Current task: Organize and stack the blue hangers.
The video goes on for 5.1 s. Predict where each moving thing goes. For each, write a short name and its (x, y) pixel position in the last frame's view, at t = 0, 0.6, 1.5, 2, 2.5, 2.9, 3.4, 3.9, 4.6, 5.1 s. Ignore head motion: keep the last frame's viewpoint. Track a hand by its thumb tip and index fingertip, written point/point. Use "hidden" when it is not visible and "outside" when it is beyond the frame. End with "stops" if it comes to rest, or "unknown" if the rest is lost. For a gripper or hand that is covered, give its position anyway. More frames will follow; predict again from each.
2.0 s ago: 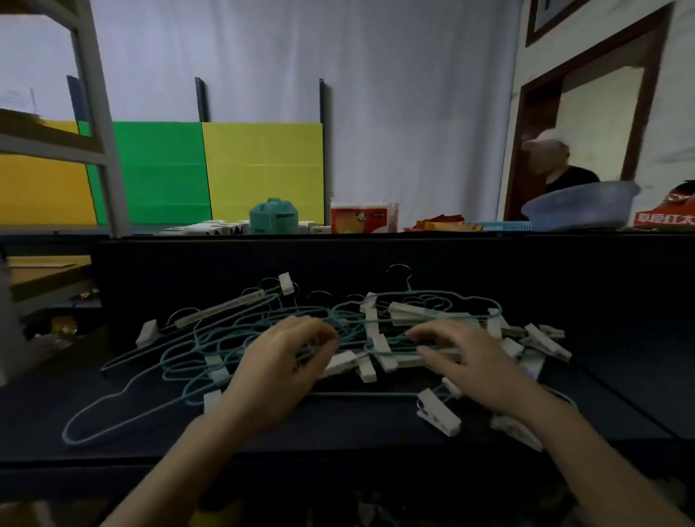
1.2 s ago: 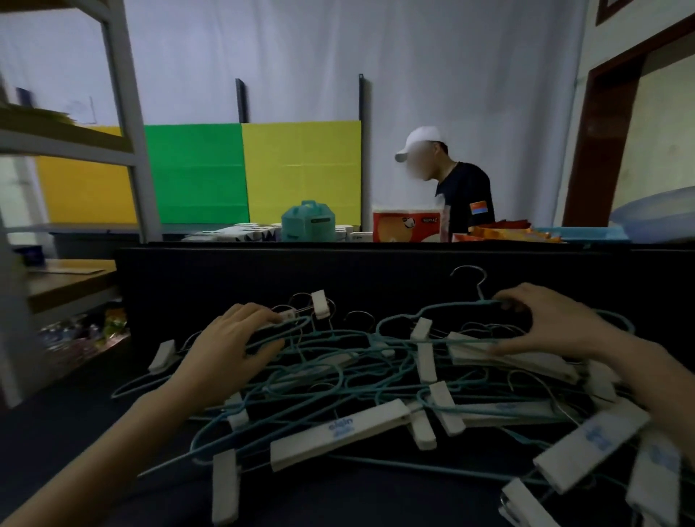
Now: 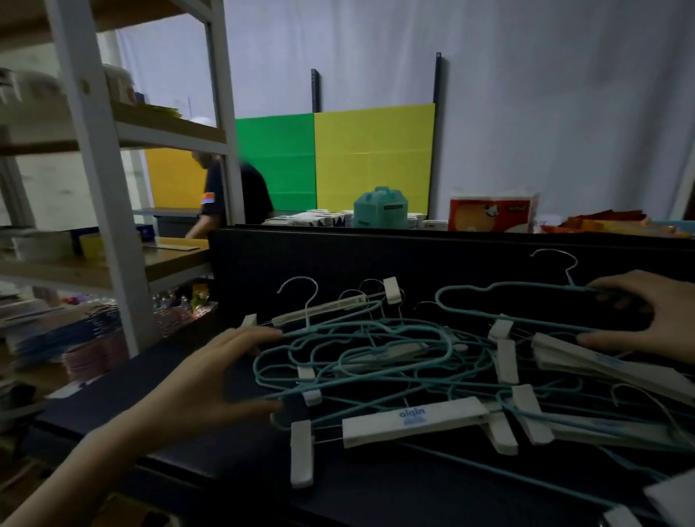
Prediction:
blue wire hanger: (570, 310) outside hidden hidden outside outside outside outside outside hidden
blue wire hanger: (315, 361) (601, 371) outside outside outside outside outside outside outside hidden
left hand: (283, 408)/(292, 331) (570, 411)/(585, 327) unknown
right hand: (591, 343)/(574, 283) outside unknown

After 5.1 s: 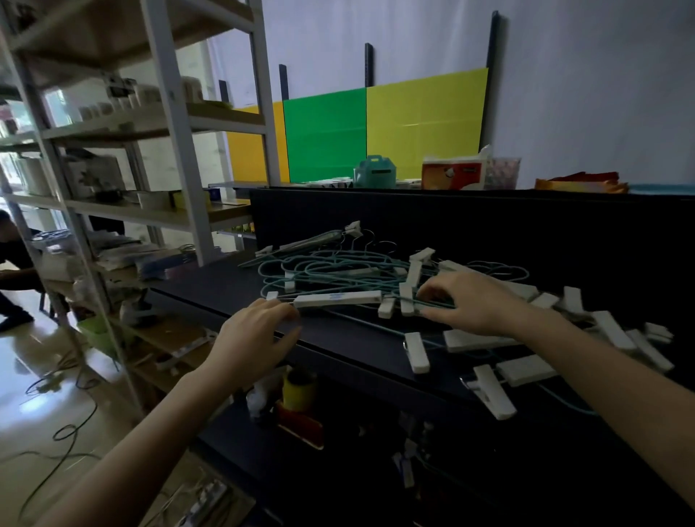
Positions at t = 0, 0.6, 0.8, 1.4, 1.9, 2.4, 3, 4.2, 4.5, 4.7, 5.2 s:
white clip hanger: (309, 241) (309, 241) (309, 241) (302, 239) (294, 227) (289, 215) (257, 214) (426, 211) (559, 259) (674, 298) outside
blue wire hanger: (293, 251) (293, 251) (293, 251) (293, 251) (293, 251) (293, 251) (292, 263) (515, 282) outside outside outside
left hand: (304, 318)/(302, 306) (290, 254)/(290, 248) (282, 243)/(281, 237) (285, 243)/(292, 253) (276, 231)/(276, 226) (272, 228)/(275, 231) (239, 225)/(242, 219) (387, 218)/(387, 208) (501, 263)/(496, 248) (600, 297)/(583, 277) outside
right hand: (415, 305)/(413, 287) (357, 235)/(362, 224) (336, 222)/(344, 212) (331, 215)/(341, 211) (331, 203)/(347, 188) (317, 192)/(334, 205) (283, 257)/(314, 245) (507, 303)/(586, 287) outside unknown

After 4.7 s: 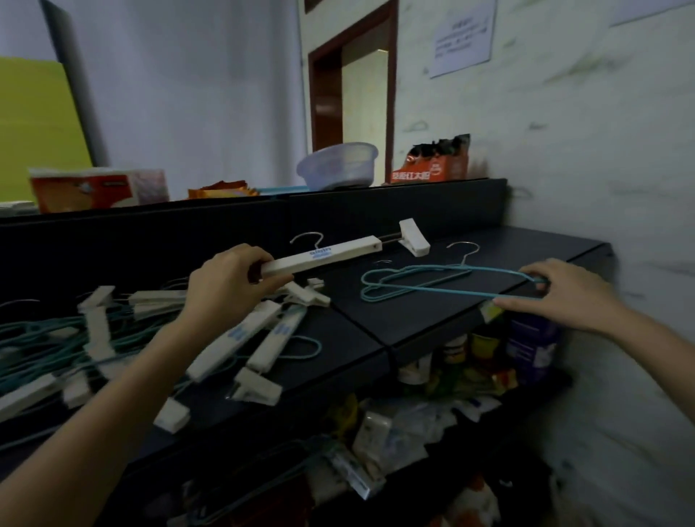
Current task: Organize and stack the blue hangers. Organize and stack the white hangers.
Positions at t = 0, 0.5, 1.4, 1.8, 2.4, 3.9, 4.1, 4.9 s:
white clip hanger: (321, 255) (387, 230) (406, 222) (448, 225) (489, 237) hidden hidden hidden
blue wire hanger: (462, 280) (477, 267) (402, 281) (394, 282) stops
left hand: (292, 270)/(274, 260) (372, 236)/(354, 228) (399, 225)/(383, 222) (442, 228)/(429, 224) (480, 240)/(468, 237) (234, 420)/(217, 421) (196, 409)/(180, 413) (226, 350)/(204, 348)
right hand: (490, 297)/(510, 274) (510, 275)/(513, 261) (450, 272)/(430, 258) (503, 240)/(490, 240) (538, 233)/(530, 232) (299, 346)/(272, 338) (266, 338)/(242, 330) (232, 289)/(227, 280)

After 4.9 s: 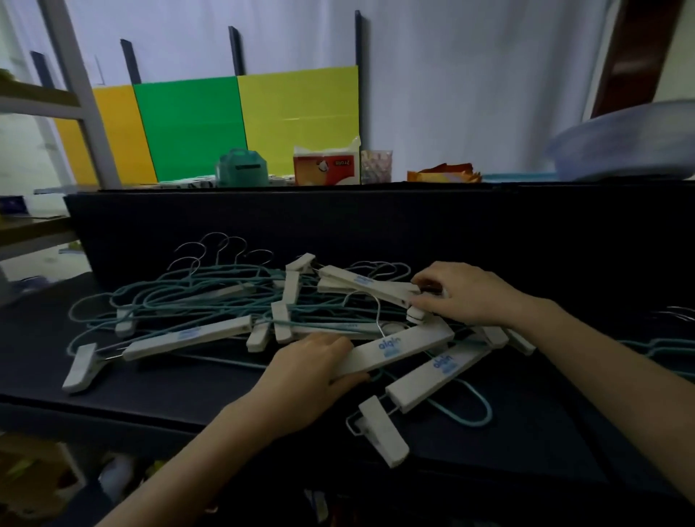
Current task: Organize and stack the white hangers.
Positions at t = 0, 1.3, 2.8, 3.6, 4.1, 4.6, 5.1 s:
white clip hanger: (389, 347) (377, 307) outside outside outside outside outside
white clip hanger: (369, 285) (508, 233) hidden outside outside outside outside
left hand: (373, 365)/(357, 348) (336, 313)/(348, 286) outside outside outside outside outside
right hand: (406, 294)/(407, 279) (531, 265)/(546, 247) unknown

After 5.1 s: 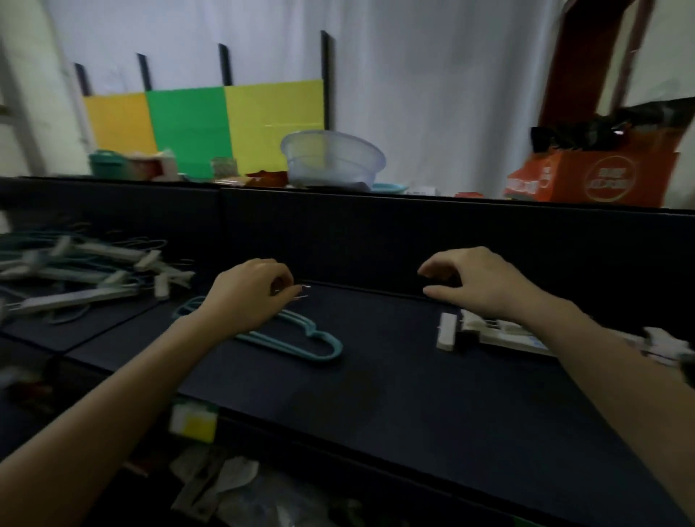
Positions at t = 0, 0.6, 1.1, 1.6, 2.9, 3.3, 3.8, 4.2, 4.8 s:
white clip hanger: (109, 251) (109, 251) (109, 251) (109, 251) (118, 210) (120, 231) (118, 245) (117, 239) (122, 335)
blue wire hanger: hidden hidden hidden hidden outside (20, 238) (16, 237) (5, 218) (25, 254)
left hand: (303, 281)/(296, 277) outside outside outside outside/(24, 237) (5, 253)/(32, 237) outside/(30, 232) outside/(19, 207) outside/(72, 234)
right hand: (420, 289)/(414, 269) (60, 327)/(77, 306) outside/(3, 289) (61, 249)/(76, 243) (79, 213)/(98, 199) (68, 232)/(91, 223) (53, 243)/(78, 237) (39, 238)/(64, 227) outside/(18, 317)

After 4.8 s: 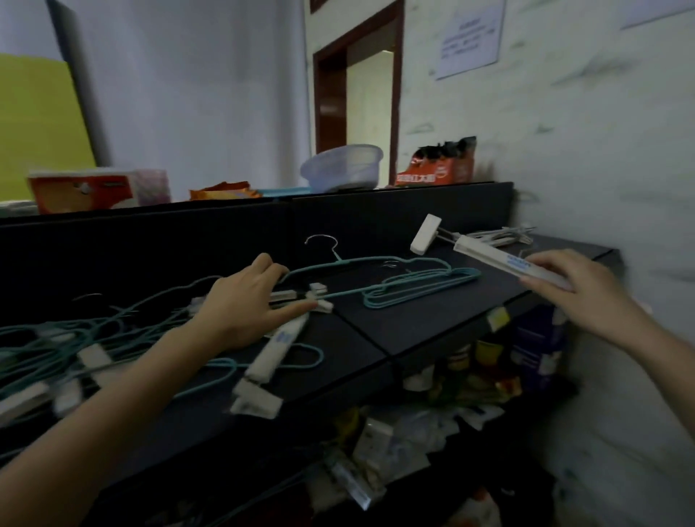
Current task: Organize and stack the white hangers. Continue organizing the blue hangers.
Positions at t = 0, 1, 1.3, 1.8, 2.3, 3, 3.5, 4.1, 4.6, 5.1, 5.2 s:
white clip hanger: (514, 264) (528, 257) (495, 252) (473, 253) (468, 228) (447, 239) (447, 239) hidden hidden hidden hidden
blue wire hanger: (342, 278) (427, 265) (424, 272) (421, 276) (421, 276) (421, 276) (421, 276) (421, 276) hidden hidden hidden
left hand: (318, 303)/(290, 263) (431, 272)/(394, 261) (433, 274)/(389, 271) (449, 245)/(437, 245) (468, 227)/(457, 229) (457, 232)/(444, 232) (428, 264)/(413, 270) (323, 367)/(303, 371) (147, 389)/(127, 391) outside outside
right hand: (521, 279)/(521, 261) (548, 256)/(544, 247) (517, 249)/(511, 242) (505, 244)/(496, 238) (504, 219)/(495, 214) (485, 221)/(475, 220) (452, 245)/(437, 242) (353, 304)/(334, 301) (236, 318)/(218, 308) (114, 323)/(105, 309) (96, 329)/(87, 314)

